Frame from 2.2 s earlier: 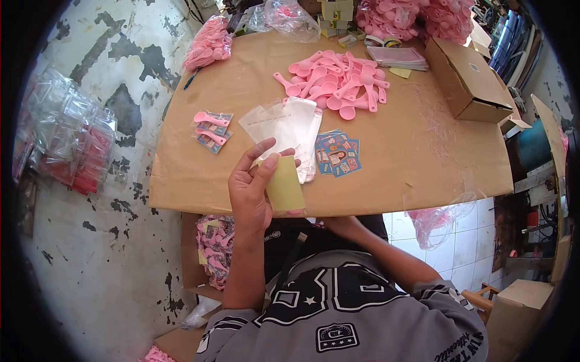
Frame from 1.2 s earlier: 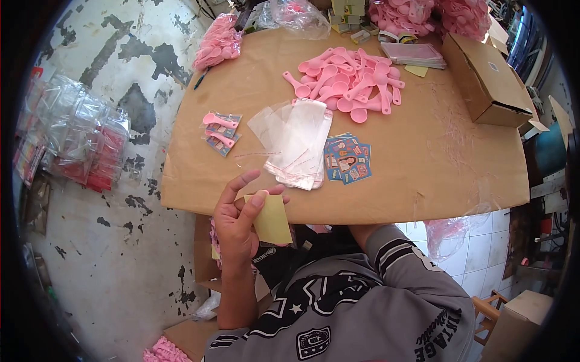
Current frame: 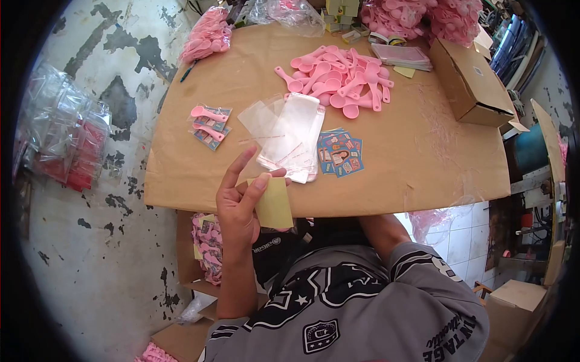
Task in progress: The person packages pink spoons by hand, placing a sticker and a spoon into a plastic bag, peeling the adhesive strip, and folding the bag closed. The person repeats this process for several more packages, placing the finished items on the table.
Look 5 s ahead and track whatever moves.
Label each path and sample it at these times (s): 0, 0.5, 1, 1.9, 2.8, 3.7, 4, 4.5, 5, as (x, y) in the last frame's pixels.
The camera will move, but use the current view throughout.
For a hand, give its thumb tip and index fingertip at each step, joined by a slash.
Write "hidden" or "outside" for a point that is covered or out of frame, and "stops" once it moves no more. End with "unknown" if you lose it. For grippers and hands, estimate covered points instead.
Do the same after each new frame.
bagged pink spoon with sticker: (273, 202) (288, 175) (302, 165) (304, 129) (293, 96) (297, 104) (244, 92) (230, 108) (230, 108)
blue sticker card: (344, 157) (344, 157) (344, 157) (344, 157) (344, 157) (344, 157) (344, 157) (345, 157) (362, 135)
left hand: (263, 179)/(253, 149) (283, 150)/(271, 122) (300, 136)/(288, 105) (303, 106)/(292, 80) (273, 81)/(273, 71) (276, 89)/(268, 79) (233, 93)/(229, 78) (266, 141)/(254, 141) (245, 135)/(244, 140)
right hand: (338, 167)/(343, 157) (333, 186)/(336, 170) (345, 146)/(342, 131) (313, 55)/(313, 46) (295, 69)/(291, 73) (306, 71)/(299, 71) (311, 49)/(306, 45) (340, 161)/(361, 143) (358, 143)/(362, 141)

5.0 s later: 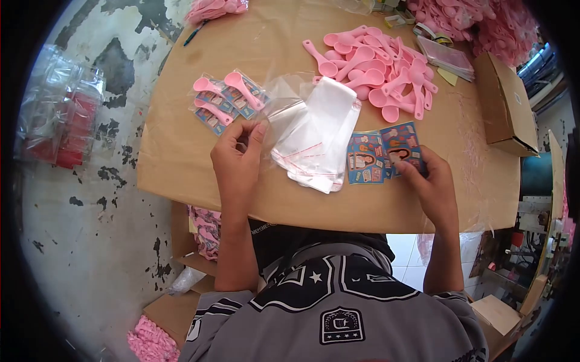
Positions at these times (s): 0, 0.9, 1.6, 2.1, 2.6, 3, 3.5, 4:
clear plastic bag: (279, 122) (357, 148) (341, 145) (346, 132) (350, 156) (341, 156) (297, 143) (281, 142)
blue sticker card: (401, 148) (365, 149) (354, 149) (343, 132) (336, 149) (328, 144) (270, 131) (266, 130)
left hand: (262, 127)/(259, 131) (335, 132)/(335, 115) (331, 133)/(331, 116) (348, 145)/(343, 116) (339, 127)/(322, 81) (333, 127)/(333, 92) (243, 107)/(262, 92) (229, 117)/(257, 92)
right hand: (399, 162)/(401, 157) (375, 162)/(367, 156) (374, 159)/(370, 151) (363, 149)/(357, 140) (352, 165)/(366, 172) (341, 164)/(362, 154) (418, 120)/(430, 108) (433, 131)/(434, 121)

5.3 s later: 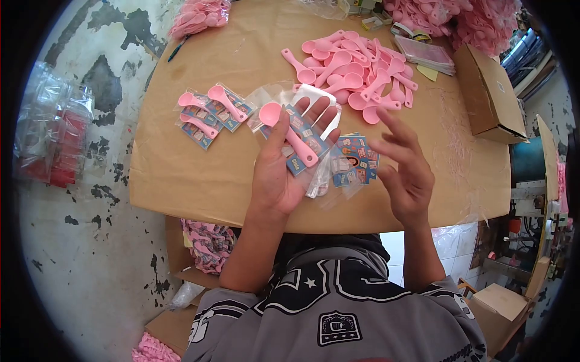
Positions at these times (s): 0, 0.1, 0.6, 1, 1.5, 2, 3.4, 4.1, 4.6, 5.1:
clear plastic bag: (295, 142) (311, 154) (344, 172) (336, 177) (354, 188) (337, 172) (342, 173) (191, 112) stops
blue sticker card: (296, 140) (309, 148) (344, 174) (336, 181) (354, 192) (337, 174) (341, 174) (195, 112) stops
pink plastic spoon: (289, 135) (305, 141) (347, 147) hidden hidden hidden hidden (189, 111) stops
clear plastic bag: hidden hidden (267, 114) (267, 114) (267, 114) (267, 114) (267, 114) (269, 122) (251, 131) (264, 138)
blue sticker card: (350, 166) hidden hidden hidden hidden hidden hidden (353, 164) (376, 152) (323, 147)
left hand: (282, 110)/(308, 99) (299, 115)/(327, 104) (352, 157)/(353, 125) (349, 156)/(336, 112) (370, 178)/(361, 132) (336, 154)/(340, 138) (331, 178)/(326, 137) (272, 143)/(262, 146) (243, 144)/(242, 143) (253, 151)/(256, 143)
right hand: (366, 174)/(364, 147) (357, 164)/(342, 146) (349, 168)/(362, 113) (368, 138)/(372, 119) (405, 123)/(408, 115) (362, 155)/(355, 149) (361, 157)/(367, 126) (351, 169)/(376, 160) (388, 147)/(389, 150) (337, 145)/(338, 149)

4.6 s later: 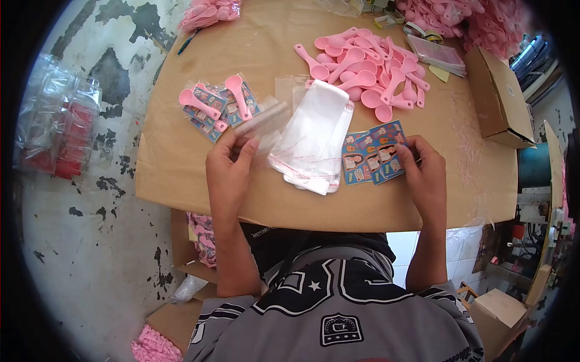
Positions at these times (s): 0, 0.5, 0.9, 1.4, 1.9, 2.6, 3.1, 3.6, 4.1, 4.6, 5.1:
clear plastic bag: (263, 125) (276, 133) (284, 136) (262, 127) (306, 142) (319, 149) (333, 137) (335, 149) (320, 155) (282, 147) (267, 149)
blue sticker card: (388, 151) (336, 144) (316, 158) (329, 149) (340, 145) (341, 154) (331, 132) (327, 143) (309, 146) (269, 142) (256, 143)
left hand: (254, 138)/(253, 137) (264, 146)/(268, 138) (274, 148)/(279, 146) (235, 129)/(235, 115) (299, 132)/(304, 117) (315, 134)/(318, 121) (331, 138)/(333, 123) (318, 125)/(307, 85) (310, 127)/(314, 93) (246, 114)/(260, 101) (218, 127)/(241, 103)
right hand: (400, 146)/(401, 149) (351, 142)/(351, 146) (329, 154)/(331, 159) (344, 152)/(343, 150) (353, 153)/(350, 151) (353, 160)/(349, 156) (360, 147)/(361, 140) (351, 154)/(349, 151) (339, 160)/(357, 163) (397, 119)/(401, 112) (411, 101)/(414, 99)

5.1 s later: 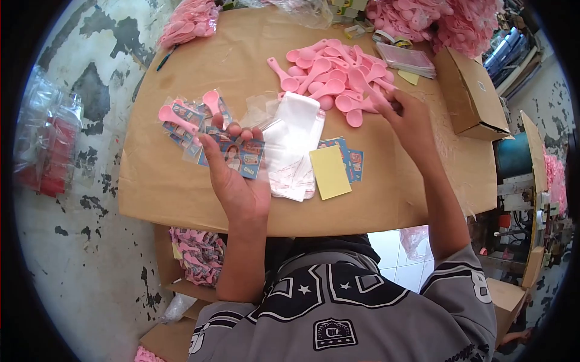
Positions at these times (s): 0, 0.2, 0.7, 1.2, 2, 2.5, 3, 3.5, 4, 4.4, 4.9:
clear plastic bag: (243, 158) (234, 149) (248, 152) (263, 147) (253, 144) (256, 144) (250, 141) (260, 143) (253, 142) (253, 141) (267, 145)
blue sticker card: (233, 154) (223, 148) (239, 148) (256, 143) (244, 141) (248, 141) (239, 140) (252, 140) (244, 140) (244, 140) (258, 140)
pink plastic spoon: (368, 89) (343, 152) (319, 168) (319, 168) (315, 167) (307, 157) (327, 149) (316, 155) (326, 153) (323, 161) (313, 159)
left hand: (197, 140)/(218, 117) (185, 139)/(205, 114) (208, 138)/(227, 113) (222, 134)/(243, 108) (209, 132)/(230, 108) (215, 132)/(237, 108) (204, 135)/(223, 106) (219, 134)/(238, 105) (210, 135)/(229, 104) (208, 135)/(228, 103) (225, 133)/(246, 102)
right hand: (379, 106)/(383, 103) (361, 169)/(359, 158) (347, 182)/(337, 170) (353, 182)/(339, 169) (355, 174)/(344, 164) (349, 167)/(339, 156) (363, 161)/(352, 151) (353, 165)/(345, 155) (361, 164)/(351, 155) (360, 167)/(351, 160) (351, 168)/(342, 159)

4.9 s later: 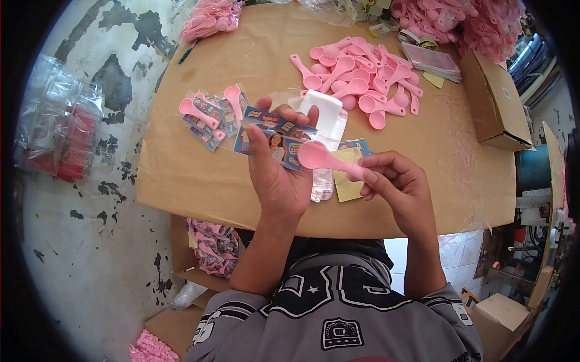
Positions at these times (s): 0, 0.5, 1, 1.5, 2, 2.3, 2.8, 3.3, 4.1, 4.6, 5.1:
clear plastic bag: (285, 145) (319, 152) (306, 146) (341, 175) (354, 179) (353, 182) (366, 187) (350, 175) (365, 178) (355, 171) (230, 110)
blue sticker card: (275, 139) (319, 148) (302, 144) (341, 168) (353, 182) (353, 186) (363, 194) (350, 176) (365, 178) (355, 172) (233, 112)
pink plastic spoon: (332, 161) (310, 144) (295, 137) (336, 158) (349, 211) (342, 218) (344, 209) (345, 200) (350, 182) (353, 168) (227, 108)
left hand: (242, 131)/(265, 100) (286, 127)/(318, 109) (289, 117)/(311, 102) (333, 131)/(368, 124) (361, 157)/(361, 132) (363, 162)/(351, 122) (370, 182)/(367, 137) (351, 156)/(350, 139) (337, 170)/(349, 159) (352, 181)/(355, 154) (233, 134)/(227, 126)
right hand: (371, 173)/(361, 162) (344, 176)/(361, 155) (374, 179)/(371, 164) (360, 183)/(344, 171) (365, 177)/(378, 130) (386, 151)/(393, 132) (391, 144)/(396, 131) (415, 155)/(409, 150) (395, 165)/(390, 167) (371, 172)/(385, 140) (382, 164)/(395, 158)

